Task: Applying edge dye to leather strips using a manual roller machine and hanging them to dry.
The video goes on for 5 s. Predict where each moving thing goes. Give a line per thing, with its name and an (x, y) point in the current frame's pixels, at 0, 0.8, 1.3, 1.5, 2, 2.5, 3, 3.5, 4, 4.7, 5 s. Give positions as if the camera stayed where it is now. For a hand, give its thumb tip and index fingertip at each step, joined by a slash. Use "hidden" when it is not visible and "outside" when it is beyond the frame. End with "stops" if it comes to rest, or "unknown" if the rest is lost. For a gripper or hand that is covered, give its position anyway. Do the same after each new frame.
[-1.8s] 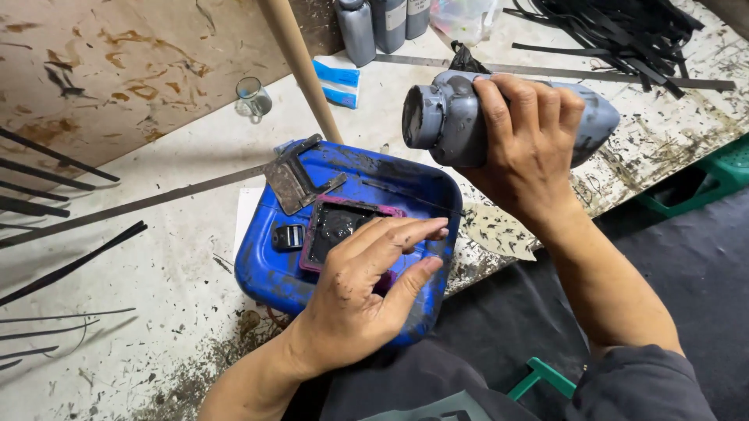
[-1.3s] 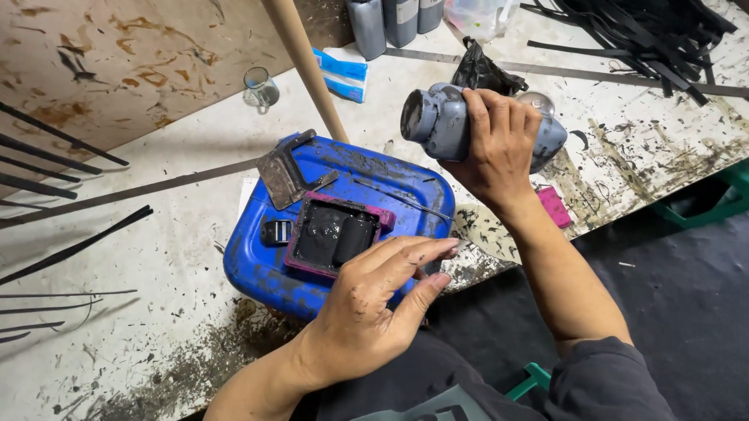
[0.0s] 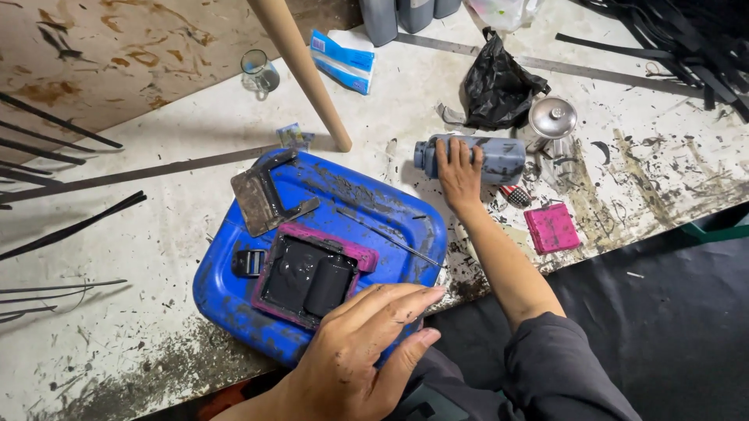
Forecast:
gray plastic dye bottle: (472, 159) (482, 175) (486, 176) (490, 176) (486, 175) (483, 172) (478, 170) (458, 171) stops
notched metal roller cover plate: (264, 196) (264, 196) (264, 196) (264, 196) (264, 196) (264, 196) (264, 196) (264, 196) (264, 196) (245, 189) (173, 226)
left hand: (429, 335)/(439, 291) (443, 336)/(454, 294) (443, 344)/(454, 299) (442, 346)/(454, 299) (444, 346)/(450, 302) (463, 345)/(472, 300) (441, 345)/(444, 300) (216, 328)/(215, 291) (179, 230)/(179, 200) (218, 165)/(228, 167) (157, 230)/(154, 225)
right hand: (447, 163)/(441, 140) (481, 201)/(456, 162) (503, 204)/(502, 153) (509, 202)/(521, 154) (522, 196)/(521, 154) (513, 188)/(515, 151) (514, 197)/(523, 149) (457, 211)/(475, 189) (288, 298)/(287, 276) (300, 279)/(305, 258) (332, 312)/(371, 264)

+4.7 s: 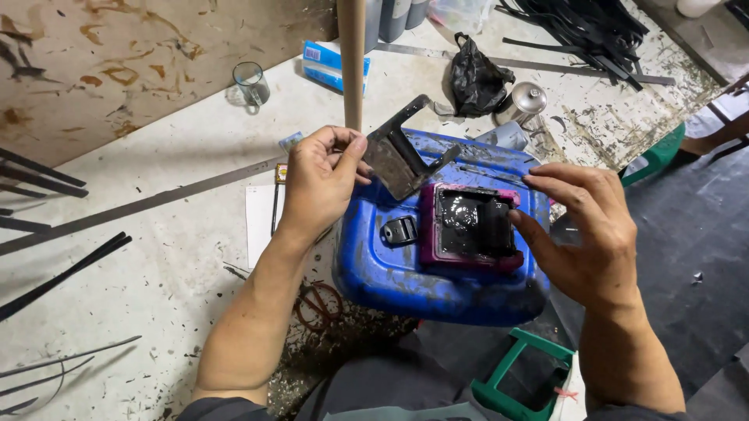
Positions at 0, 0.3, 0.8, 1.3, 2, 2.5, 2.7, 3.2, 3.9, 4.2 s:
notched metal roller cover plate: (400, 156) (444, 162) (468, 223) (475, 219) (474, 222) stops
left hand: (364, 139)/(367, 142) (414, 176)/(411, 170) (435, 256)/(435, 257) (434, 264)/(446, 247) (454, 262)/(449, 182) stops
right hand: (512, 209)/(531, 181) (593, 207)/(602, 166) (517, 286)/(549, 179) (511, 271)/(541, 178) (513, 268)/(530, 182) (513, 269)/(529, 179) (513, 270)/(527, 180) (516, 278)/(529, 180) (524, 269)/(534, 184) (526, 269)/(536, 183)

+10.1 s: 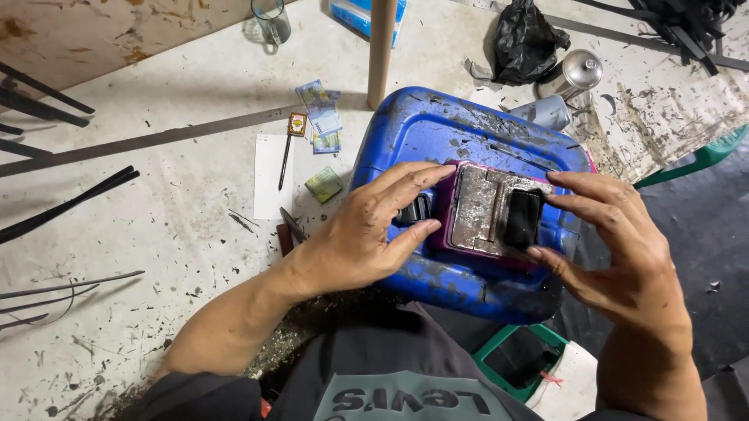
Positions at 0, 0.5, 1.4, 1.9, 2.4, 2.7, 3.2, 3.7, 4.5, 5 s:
long black leather strip: (70, 206) (70, 206) (70, 206) (70, 206) outside outside (90, 263) (218, 258) (311, 323) (293, 370)
left hand: (436, 222)/(453, 167) (311, 227)/(305, 245) (196, 281)/(201, 287) (137, 265)/(149, 270) (140, 248)/(148, 252) (138, 242)/(135, 242) (203, 237)/(198, 217) (178, 266)/(192, 265) (281, 325)/(288, 333) (153, 331)/(194, 328)
right hand: (532, 250)/(553, 201) (442, 270)/(448, 268) (182, 255)/(208, 256) (109, 195)/(103, 186) (139, 169)/(133, 168) (146, 186)/(150, 175) (208, 238)/(224, 218) (279, 282)/(278, 292) (382, 350)/(379, 356) (426, 416)/(422, 416)

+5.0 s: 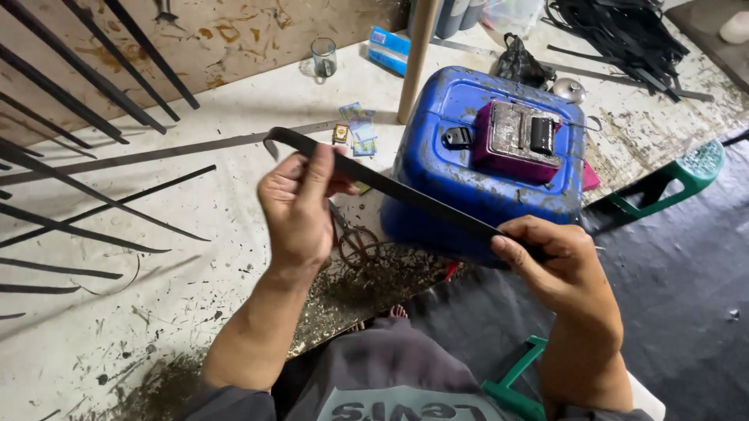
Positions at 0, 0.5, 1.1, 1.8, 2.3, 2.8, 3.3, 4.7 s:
long black leather strip: (404, 193) (420, 187) (525, 171) (566, 85) (565, 57) (572, 74) (486, 14) (544, 90)
left hand: (323, 145)/(341, 156) (332, 141)/(332, 173) (484, 172)/(483, 175) (520, 82)/(504, 83) (543, 47)/(511, 53) (534, 72)/(535, 85) (548, 80)/(555, 97) (517, 96)/(497, 95)
right hand: (498, 239)/(493, 245) (499, 225)/(490, 234) (555, 192)/(543, 194) (595, 127)/(592, 115) (567, 112)/(569, 106) (544, 122)/(551, 118) (548, 122)/(546, 120) (553, 128)/(554, 126)

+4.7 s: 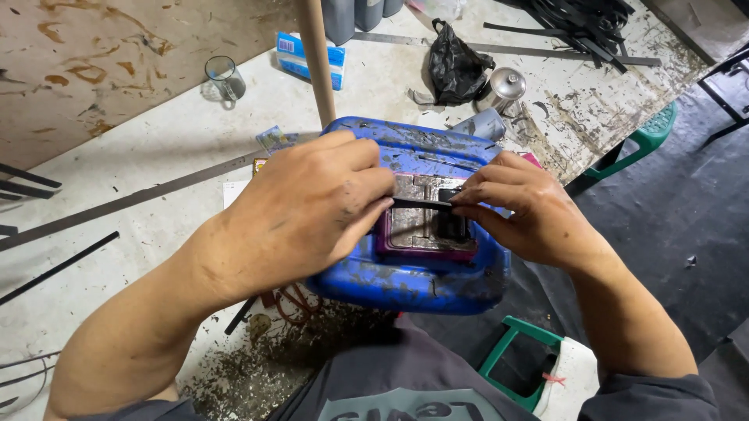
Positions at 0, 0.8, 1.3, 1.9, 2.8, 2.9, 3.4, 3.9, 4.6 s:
long black leather strip: (419, 203) (416, 209) (434, 208) (390, 203) (428, 208) (435, 208) (465, 210) stops
left hand: (393, 203)/(367, 206) (379, 211)/(375, 205) (402, 208)/(395, 204) (349, 204)/(350, 198) (398, 210)/(397, 205) (406, 210)/(400, 207) (430, 215)/(426, 214) (446, 213)/(439, 217) (437, 214)/(435, 213)
right hand: (457, 210)/(457, 207) (464, 215)/(468, 210) (485, 218)/(487, 211) (437, 208)/(435, 201) (469, 213)/(470, 207) (473, 213)/(475, 207) (500, 215)/(501, 211) (470, 214)/(476, 210) (478, 215)/(487, 212)

